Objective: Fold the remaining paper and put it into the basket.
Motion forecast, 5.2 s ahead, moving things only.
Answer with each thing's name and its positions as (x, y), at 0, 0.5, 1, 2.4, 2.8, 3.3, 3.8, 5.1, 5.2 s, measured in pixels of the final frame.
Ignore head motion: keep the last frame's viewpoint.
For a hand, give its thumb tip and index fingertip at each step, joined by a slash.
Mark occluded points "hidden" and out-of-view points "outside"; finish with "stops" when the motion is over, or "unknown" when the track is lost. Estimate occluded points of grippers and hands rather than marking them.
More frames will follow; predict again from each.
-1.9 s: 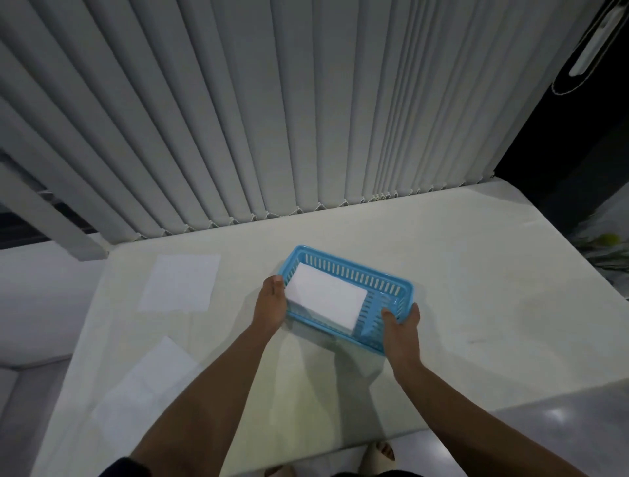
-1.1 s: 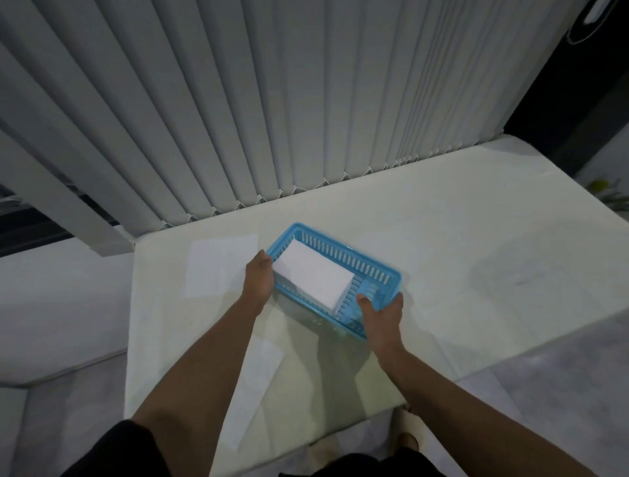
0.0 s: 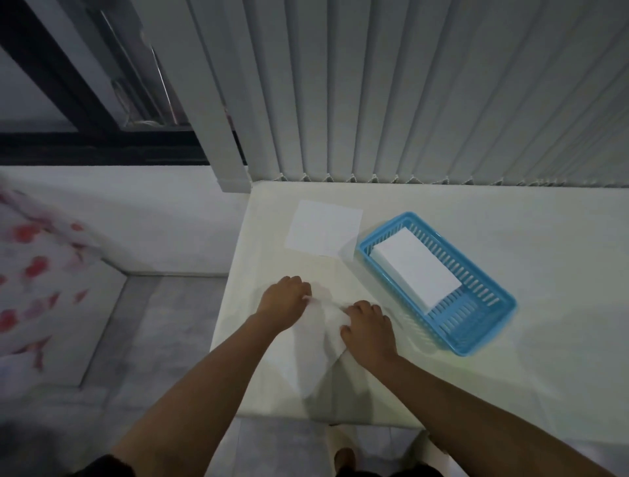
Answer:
white paper sheet: (310, 342) (297, 333) (313, 342) (424, 267) (438, 256) (420, 260) stops
left hand: (305, 293)/(307, 292) (267, 322)/(274, 313) (301, 320)/(302, 299) (368, 243)/(370, 250) (386, 227)/(385, 237) (378, 235)/(380, 244) (380, 240)/(381, 247) (372, 235)/(385, 236) (371, 236)/(384, 238)
right hand: (345, 321)/(346, 307) (332, 328)/(332, 334) (333, 375)/(335, 333) (418, 288)/(429, 304) (458, 290)/(455, 295) (431, 298)/(425, 319) (439, 298)/(445, 300) (444, 294)/(444, 293) (447, 296)/(446, 295)

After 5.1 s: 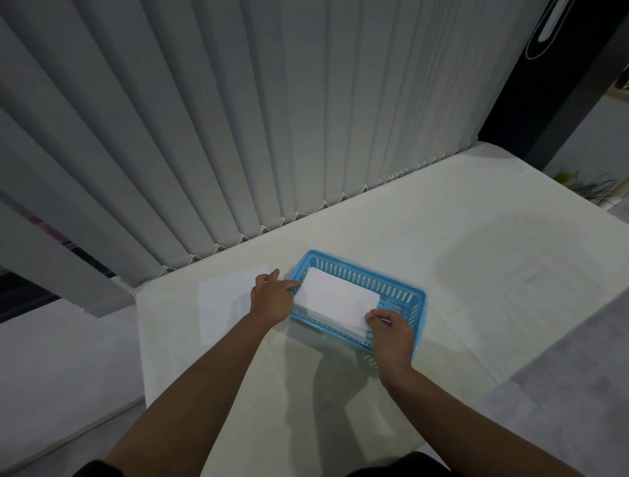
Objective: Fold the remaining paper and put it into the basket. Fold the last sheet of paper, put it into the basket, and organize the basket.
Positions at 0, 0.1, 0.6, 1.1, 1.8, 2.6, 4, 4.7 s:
white paper sheet: (228, 304) (228, 304) (228, 304) (228, 304) (228, 304) (214, 314) (239, 329) (338, 352)
left hand: (285, 288)/(298, 281) (285, 289)/(298, 284) (286, 291)/(296, 284) (325, 303)/(319, 276) (228, 323)/(205, 312) (182, 334)/(191, 323) (232, 334)/(224, 329) (306, 353)/(308, 351)
right hand: (370, 313)/(370, 313) (373, 314)/(372, 313) (371, 314)/(371, 316) (343, 318)/(357, 290) (309, 294)/(310, 271) (222, 288)/(193, 283) (269, 348)/(259, 347) (367, 370)/(369, 377)

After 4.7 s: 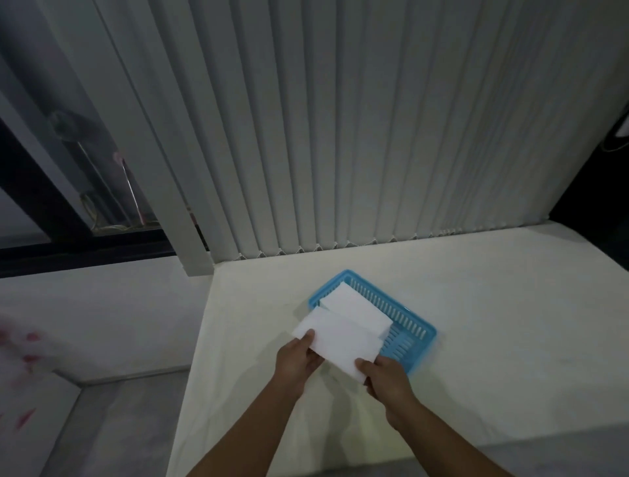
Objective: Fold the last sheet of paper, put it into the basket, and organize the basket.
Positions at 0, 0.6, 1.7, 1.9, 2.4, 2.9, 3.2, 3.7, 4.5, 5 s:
blue plastic basket: (374, 324) (374, 324) (374, 324) (374, 324) (374, 324) (374, 324) (375, 333) (436, 315) (522, 285) (507, 250)
white paper sheet: (339, 341) (359, 306) (357, 313) (357, 313) (358, 315) (358, 316) (359, 317) (425, 303) (536, 277) (519, 241)
left hand: (315, 332)/(317, 333) (328, 287)/(329, 292) (319, 291)/(333, 291) (318, 294)/(332, 291) (349, 313)/(351, 291) (335, 289)/(326, 271) (334, 284)/(329, 299) (383, 277)/(387, 290) (493, 276)/(503, 277) (484, 249)/(493, 245)
right hand: (358, 364)/(358, 370) (379, 327)/(379, 330) (376, 329)/(378, 330) (378, 326)/(382, 331) (357, 328)/(379, 313) (392, 334)/(427, 323) (400, 351)/(411, 353) (496, 325)/(495, 327) (613, 282)/(599, 285) (575, 233)/(562, 236)

